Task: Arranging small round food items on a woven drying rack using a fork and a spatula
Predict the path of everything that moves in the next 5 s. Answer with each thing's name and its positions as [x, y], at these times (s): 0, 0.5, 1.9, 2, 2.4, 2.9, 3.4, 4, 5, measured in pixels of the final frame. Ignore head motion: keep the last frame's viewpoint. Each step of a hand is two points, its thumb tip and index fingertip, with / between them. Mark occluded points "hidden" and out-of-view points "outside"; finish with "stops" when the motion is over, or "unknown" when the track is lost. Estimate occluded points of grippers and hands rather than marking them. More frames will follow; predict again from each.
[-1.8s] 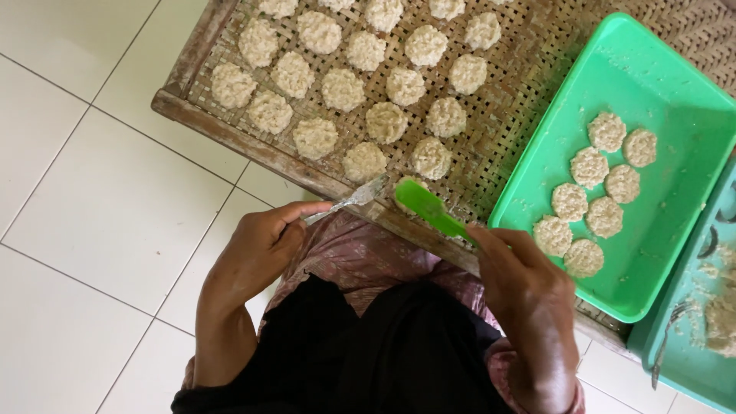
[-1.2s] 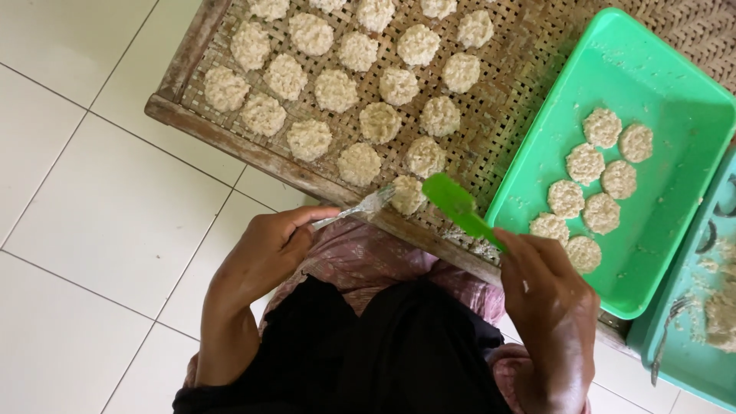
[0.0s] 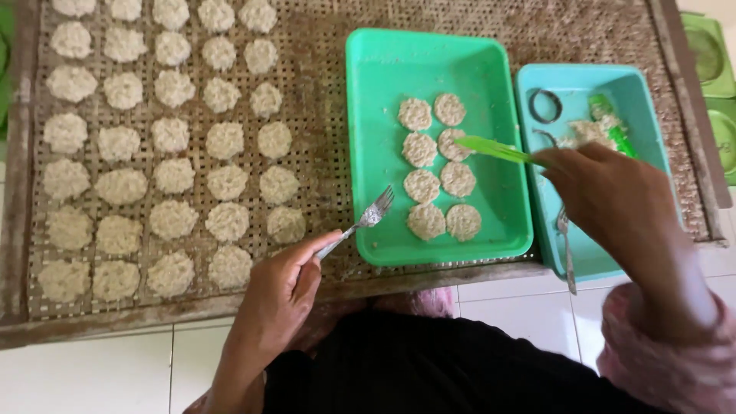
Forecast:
metal fork: [357, 225] [335, 229] [332, 231] [331, 230] [328, 230] [333, 229] [345, 179] [378, 120] [325, 71]
green plastic spatula: [508, 153] [448, 128] [464, 88] [450, 86] [452, 91] [434, 86] [470, 79] [463, 81] [429, 61]
round rice patty: [415, 113] [415, 113] [415, 113] [415, 113] [415, 113] [415, 113] [415, 113] [415, 113] [380, 57]
left hand: [314, 271]/[337, 235] [294, 274]/[317, 239] [293, 275]/[314, 242] [290, 276]/[312, 240] [289, 276]/[310, 242] [292, 276]/[313, 240] [307, 218]/[329, 181] [355, 150]/[369, 128] [311, 105]/[331, 79]
right hand: [549, 173]/[542, 152] [489, 130]/[484, 124] [494, 85]/[484, 74] [480, 86]/[472, 72] [486, 87]/[474, 78] [468, 85]/[462, 75] [503, 82]/[497, 73] [492, 75]/[495, 67] [463, 63]/[447, 52]

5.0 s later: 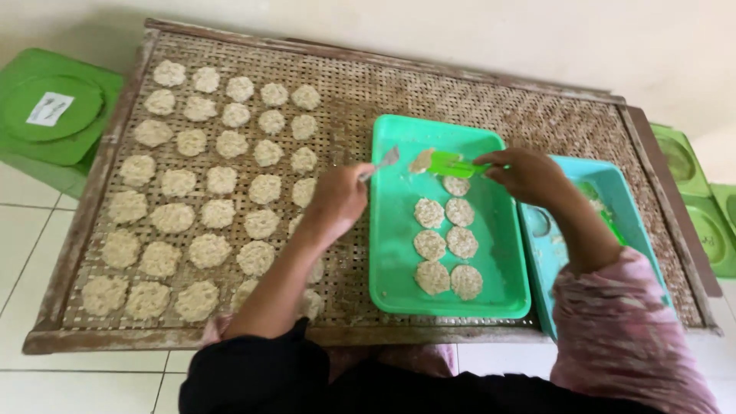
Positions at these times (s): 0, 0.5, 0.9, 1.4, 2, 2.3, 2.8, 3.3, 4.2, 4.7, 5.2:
metal fork: [377, 167] [289, 123] [327, 114] [346, 122] [351, 116] [345, 114] [326, 119] [330, 121] [317, 115] [314, 118] [325, 130]
green plastic spatula: [462, 168] [402, 106] [390, 104] [392, 103] [401, 89] [407, 89] [389, 110] [391, 111] [377, 104] [370, 102] [372, 112]
round rice patty: [422, 161] [357, 98] [353, 102] [355, 104] [350, 112] stops
left hand: [362, 191]/[381, 173] [268, 158]/[287, 137] [315, 140]/[324, 119] [335, 140]/[341, 125] [345, 138]/[350, 125] [339, 132]/[347, 114] [318, 138]/[324, 122] [320, 139]/[325, 126] [310, 133]/[315, 121] [308, 141]/[314, 128] [315, 146]/[321, 135]
right hand: [492, 174]/[479, 164] [430, 113]/[419, 102] [414, 105]/[405, 100] [415, 100]/[413, 101] [427, 84]/[431, 78] [426, 95]/[423, 85] [407, 114]/[402, 106] [415, 112]/[406, 106] [405, 108]/[395, 98] [394, 107]/[389, 102] [396, 113]/[388, 108]

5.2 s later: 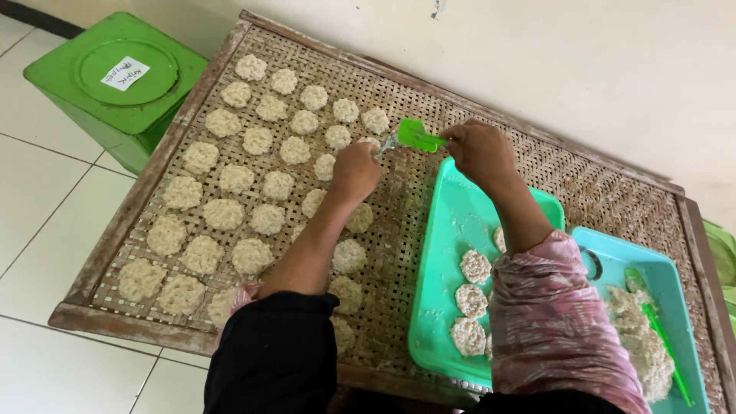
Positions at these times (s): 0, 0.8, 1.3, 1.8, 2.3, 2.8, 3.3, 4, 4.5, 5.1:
metal fork: [383, 148] [379, 130] [374, 135] [385, 145] [433, 254] [442, 272] [440, 275] [429, 271] stops
green plastic spatula: [428, 139] [428, 128] [421, 134] [462, 130] [549, 280] [531, 281] [518, 277] [502, 261] [503, 256] [502, 270]
left hand: [372, 161]/[377, 152] [368, 149]/[373, 136] [364, 156]/[371, 143] [373, 164]/[381, 152] [406, 271]/[423, 257] [416, 295]/[434, 278] [410, 296]/[431, 278] [398, 291]/[421, 274] [397, 291]/[416, 271] [397, 295]/[414, 273]
right hand: [451, 145]/[444, 139] [447, 136]/[442, 131] [440, 137]/[436, 135] [489, 141]/[485, 133] [579, 303]/[570, 280] [551, 307]/[550, 288] [536, 300]/[533, 284] [528, 278]/[522, 274] [531, 273]/[525, 270] [537, 281]/[525, 273]

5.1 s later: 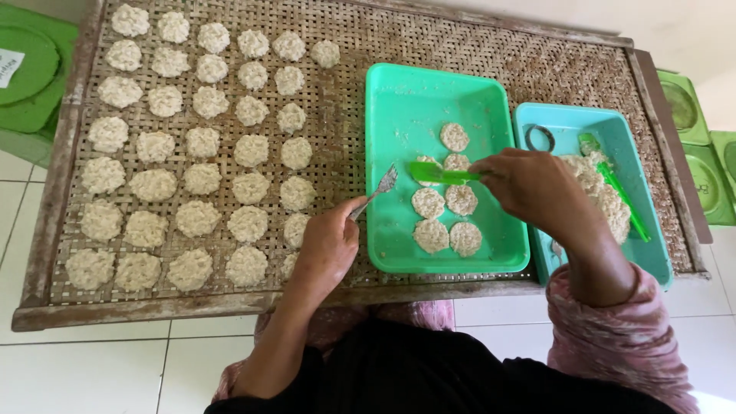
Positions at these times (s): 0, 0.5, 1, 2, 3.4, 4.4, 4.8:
green plastic spatula: [451, 175] [458, 176] [473, 163] [479, 161] [454, 156] [456, 150] [461, 149]
left hand: [350, 229]/[363, 201] [353, 229]/[366, 201] [353, 230]/[365, 202] [358, 228]/[378, 206] stops
right hand: [487, 178]/[475, 172] [494, 174]/[484, 170] [510, 161]/[501, 157] [513, 170]/[507, 162] [486, 162]/[480, 158] [488, 153]/[476, 150] [494, 155]/[484, 155]

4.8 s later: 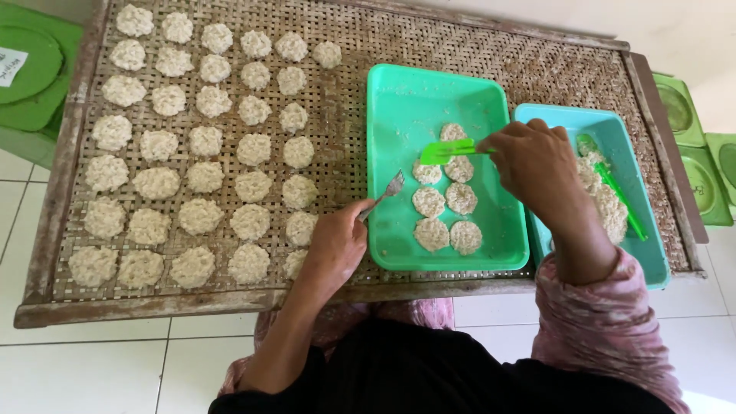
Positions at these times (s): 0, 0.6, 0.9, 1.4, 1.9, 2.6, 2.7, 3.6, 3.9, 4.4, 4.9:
metal fork: [383, 195] [392, 191] [392, 191] [396, 182] [389, 180] [317, 101] [319, 99] [319, 94] [316, 95] [309, 82] [316, 81]
green plastic spatula: [461, 148] [489, 178] [476, 178] [465, 174] [450, 164] [373, 68] [367, 69] [362, 61] [360, 62] [358, 59] [362, 53]
round rice patty: [427, 170] [427, 170] [427, 170] [427, 170] [414, 167] [331, 79] [326, 81] stops
left hand: [356, 227]/[374, 205] [370, 219]/[379, 197] [374, 219]/[380, 196] [378, 212]/[386, 188] [373, 211]/[382, 187] [305, 129]/[316, 102] [307, 126]/[319, 104] [309, 116]/[315, 97] [305, 118]/[311, 99] [297, 106]/[305, 87] [304, 104]/[310, 85]
right hand: [495, 154]/[484, 155] [514, 185]/[509, 175] [519, 187]/[498, 176] [513, 190]/[488, 181] [490, 174]/[471, 168] [404, 76]/[396, 71] [398, 77]/[390, 69] [398, 63]/[387, 58] [399, 61]/[387, 55] [399, 58]/[384, 55] [413, 48]/[387, 41]

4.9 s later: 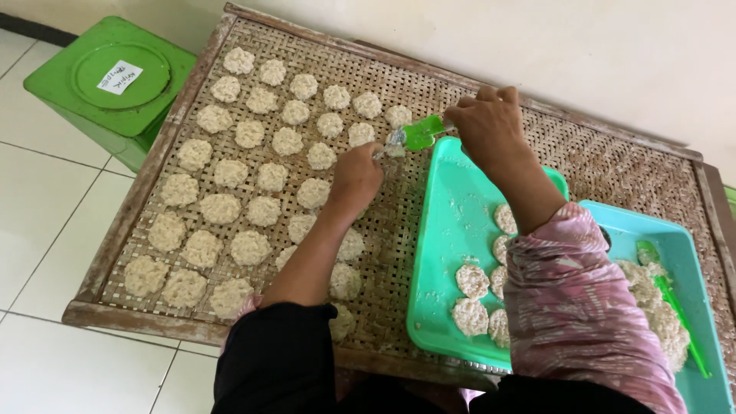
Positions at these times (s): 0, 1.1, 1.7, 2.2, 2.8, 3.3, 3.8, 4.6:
metal fork: [389, 145] [385, 172] [383, 168] [378, 162] [365, 149] [371, 162] [363, 150] [366, 154]
green plastic spatula: [432, 128] [430, 132] [419, 122] [428, 129] [427, 130] [421, 132] [419, 139] [444, 115]
left hand: [375, 162]/[382, 147] [367, 187]/[379, 175] [367, 184]/[379, 171] [361, 181]/[373, 167] [350, 175]/[361, 159] [356, 181]/[369, 166] [347, 175]/[358, 158] [352, 177]/[363, 160]
right hand: [480, 130]/[457, 122] [470, 142]/[451, 130] [463, 123]/[442, 118] [476, 135]/[452, 126] [472, 135]/[452, 130] [463, 134]/[446, 130] [463, 139]/[443, 137] [475, 129]/[464, 121]

